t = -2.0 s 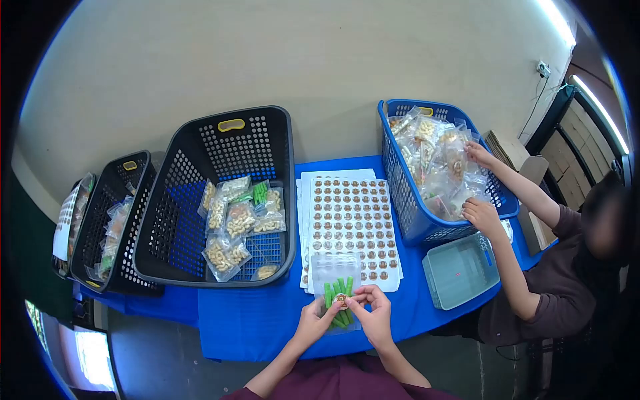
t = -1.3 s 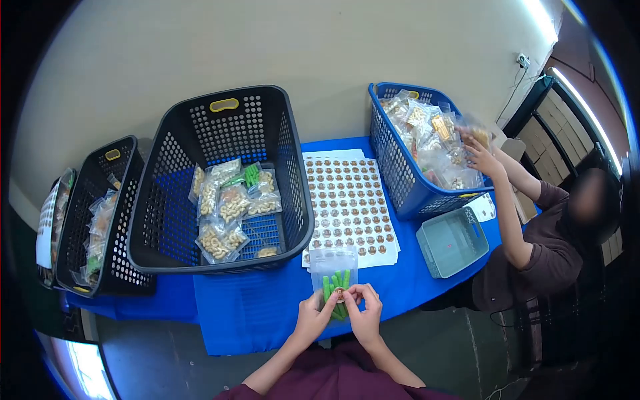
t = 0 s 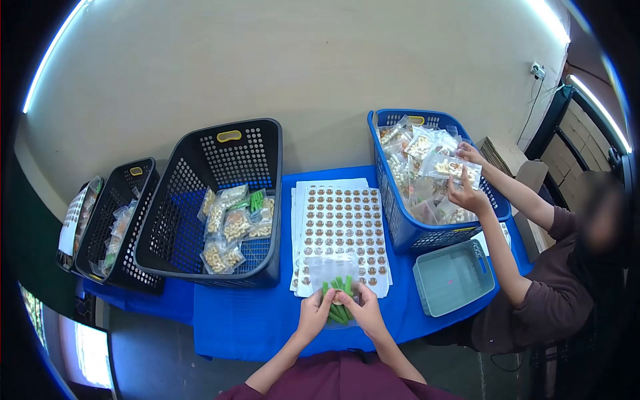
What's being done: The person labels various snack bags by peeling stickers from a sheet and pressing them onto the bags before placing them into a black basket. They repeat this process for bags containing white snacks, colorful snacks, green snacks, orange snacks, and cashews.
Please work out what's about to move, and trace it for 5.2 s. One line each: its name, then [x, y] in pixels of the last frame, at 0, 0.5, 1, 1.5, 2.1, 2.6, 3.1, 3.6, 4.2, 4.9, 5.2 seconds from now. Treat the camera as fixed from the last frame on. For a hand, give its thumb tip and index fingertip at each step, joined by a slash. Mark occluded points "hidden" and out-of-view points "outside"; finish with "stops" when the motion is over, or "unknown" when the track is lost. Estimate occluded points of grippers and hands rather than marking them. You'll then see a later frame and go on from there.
clear bag of green snacks: [335, 291] [359, 296] [379, 298] [374, 292] [379, 296] [371, 305] [382, 290] [367, 302] [348, 330] [336, 341] [346, 338]
round brown sticker: [338, 297] [368, 299] [394, 302] [389, 294] [396, 298] [385, 308] [396, 296] [383, 309] hidden hidden hidden
left hand: [332, 290]/[335, 292] [366, 300]/[367, 299] [390, 305]/[391, 300] [381, 291]/[385, 291] [391, 295]/[395, 296] [381, 307]/[385, 307] [394, 296]/[389, 290] [368, 283]/[374, 287] [362, 317]/[362, 315] [353, 320]/[354, 320] [358, 327]/[360, 316]
right hand: [341, 295]/[341, 288] [369, 304]/[371, 292] [398, 294]/[395, 296] [400, 286]/[395, 289] [407, 293]/[400, 293] [392, 311]/[387, 306] [402, 303]/[399, 292] [383, 315]/[385, 304] [372, 325]/[374, 323] [365, 354]/[362, 345] [375, 337]/[376, 334]

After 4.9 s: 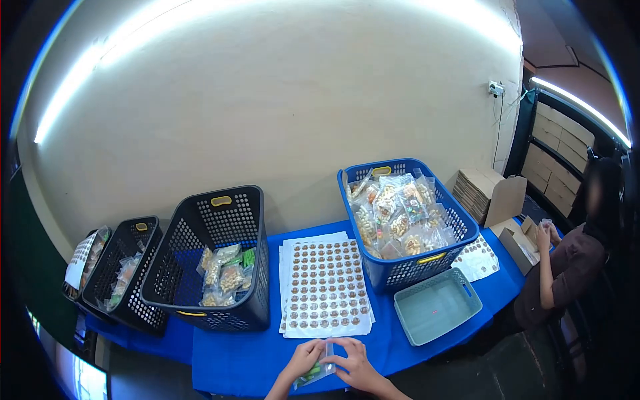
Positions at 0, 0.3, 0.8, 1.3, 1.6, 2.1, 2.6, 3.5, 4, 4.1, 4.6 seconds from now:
clear bag of green snacks: [315, 369] [324, 365] [311, 334] [314, 315] [352, 310] [403, 251] [435, 241] stops
clear bag of green snacks: [248, 258] [248, 258] [248, 258] [248, 258] [248, 258] [248, 258] [248, 258] [248, 258] [248, 258] [248, 258] [241, 209]
round brown sticker: hidden hidden hidden [323, 307] [358, 304] [406, 244] hidden hidden hidden hidden hidden
left hand: [323, 344]/[326, 346] [321, 346]/[324, 338] [299, 313]/[301, 321] [288, 284]/[297, 290] [305, 286]/[331, 278] [306, 320]/[311, 311] [233, 324]/[235, 318] [237, 249]/[237, 248] [249, 280]/[251, 274] [247, 277]/[250, 271] [231, 204]/[231, 199]
right hand: [329, 369]/[325, 360] [338, 355]/[340, 353] [324, 342]/[329, 340] [367, 320]/[355, 325] [379, 315]/[373, 316] [417, 267]/[410, 270] [357, 307]/[360, 313] [294, 364]/[310, 348] stops

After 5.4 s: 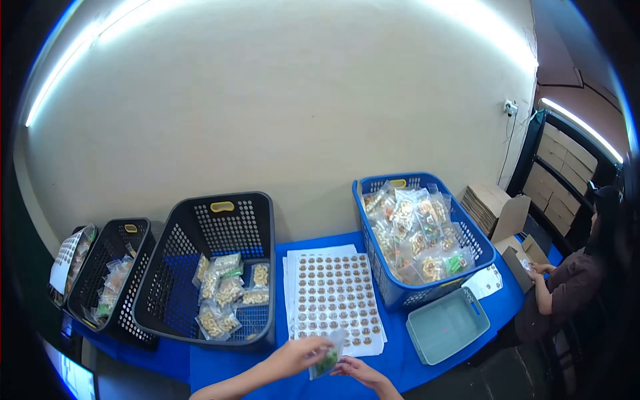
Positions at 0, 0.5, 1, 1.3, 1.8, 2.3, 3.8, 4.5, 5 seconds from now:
clear bag of green snacks: [326, 357] [326, 364] [296, 366] [316, 354] [326, 355] [325, 346] [332, 337] [358, 324] [358, 323]
round brown sticker: hidden hidden hidden hidden hidden hidden [378, 344] [365, 322] [364, 320]
left hand: [325, 354]/[329, 347] [343, 377]/[342, 372] [314, 376]/[313, 372] [335, 365]/[332, 362] [345, 364]/[342, 362] [346, 355]/[343, 353] [343, 344]/[335, 337] [355, 327]/[357, 328] [352, 326]/[357, 329]
right hand: [342, 365]/[334, 364] [363, 378]/[358, 380] [366, 347]/[368, 340] [367, 347]/[368, 338] [366, 345]/[370, 335] [366, 347]/[368, 337] [382, 337]/[379, 340] [371, 319]/[370, 318] [369, 318]/[368, 309]

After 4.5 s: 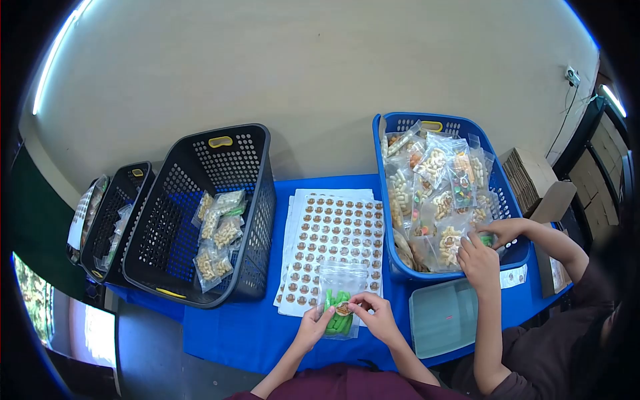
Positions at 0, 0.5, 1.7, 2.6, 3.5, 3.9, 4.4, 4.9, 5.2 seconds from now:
clear bag of green snacks: [340, 302] [342, 301] [349, 322] [351, 342] [313, 364] [298, 382] outside outside outside
round brown sticker: [343, 308] [342, 305] [348, 327] [350, 348] [312, 373] [298, 387] outside outside outside
left hand: [332, 308]/[337, 307] [331, 306]/[337, 307] [345, 337]/[346, 325] [345, 347]/[349, 342] [305, 370]/[316, 365] [284, 383]/[296, 381] outside outside outside/[282, 399]
right hand: [350, 307]/[351, 303] [348, 304]/[351, 293] [353, 317]/[354, 315] [351, 345]/[349, 342] [315, 382]/[316, 369] [306, 392]/[301, 386] outside outside outside

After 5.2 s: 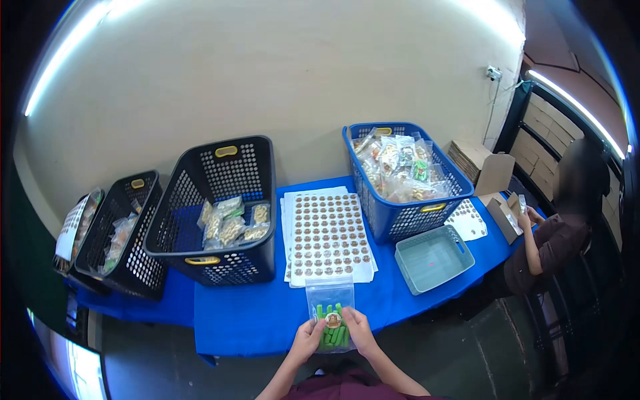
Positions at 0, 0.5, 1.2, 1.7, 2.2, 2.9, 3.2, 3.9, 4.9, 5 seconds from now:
clear bag of green snacks: [331, 316] [356, 308] [386, 279] [378, 270] [376, 294] [401, 278] [386, 267] [388, 272] [413, 194] [413, 194]
round brown sticker: [333, 320] [372, 306] hidden hidden hidden hidden hidden [425, 251] hidden hidden
left hand: [324, 320]/[330, 321] [368, 310]/[369, 305] [408, 250]/[405, 256] [408, 228]/[405, 238] [405, 246]/[405, 251] [436, 245]/[436, 245] [414, 230]/[415, 235] [414, 223]/[430, 221] [340, 275]/[340, 272] [319, 272]/[319, 266]
right hand: [339, 314]/[334, 314] [373, 307]/[370, 299] [429, 258]/[430, 245] [424, 250]/[426, 251] [443, 247]/[442, 239] [444, 243]/[444, 245] [440, 247]/[444, 250] [437, 270]/[429, 272] [415, 231]/[411, 240] [408, 236]/[406, 245]

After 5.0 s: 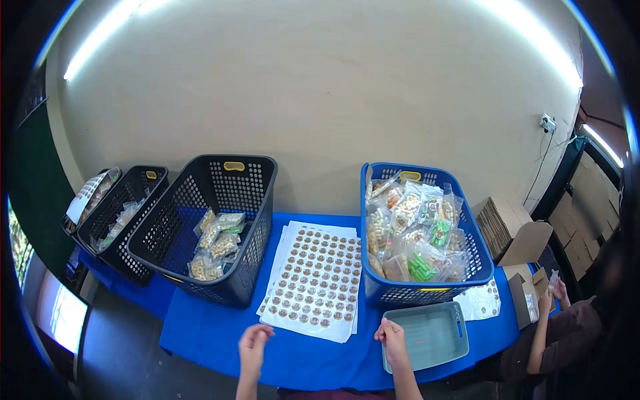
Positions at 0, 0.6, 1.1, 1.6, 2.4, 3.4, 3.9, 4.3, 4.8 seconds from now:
clear bag of white snacks: [231, 219] [231, 219] [231, 219] [231, 219] [223, 219] [278, 307] [171, 277] [148, 274] [151, 278]
large black basket with yellow handles: [210, 229] [204, 229] [203, 244] stops
left hand: [261, 333]/[264, 327] [200, 297]/[189, 290] [165, 291]/[161, 282] [227, 226]/[225, 221] [219, 219]/[219, 219] [218, 344]/[222, 319] [158, 280]/[168, 271] [142, 278]/[149, 270] [145, 282]/[151, 273]
right hand: [386, 320]/[380, 331] [327, 326]/[320, 336] [307, 337]/[310, 341] [276, 373]/[304, 352] [276, 372]/[303, 351] [282, 335]/[277, 325] [312, 335]/[315, 332] [317, 328]/[329, 319] [317, 332]/[323, 324]

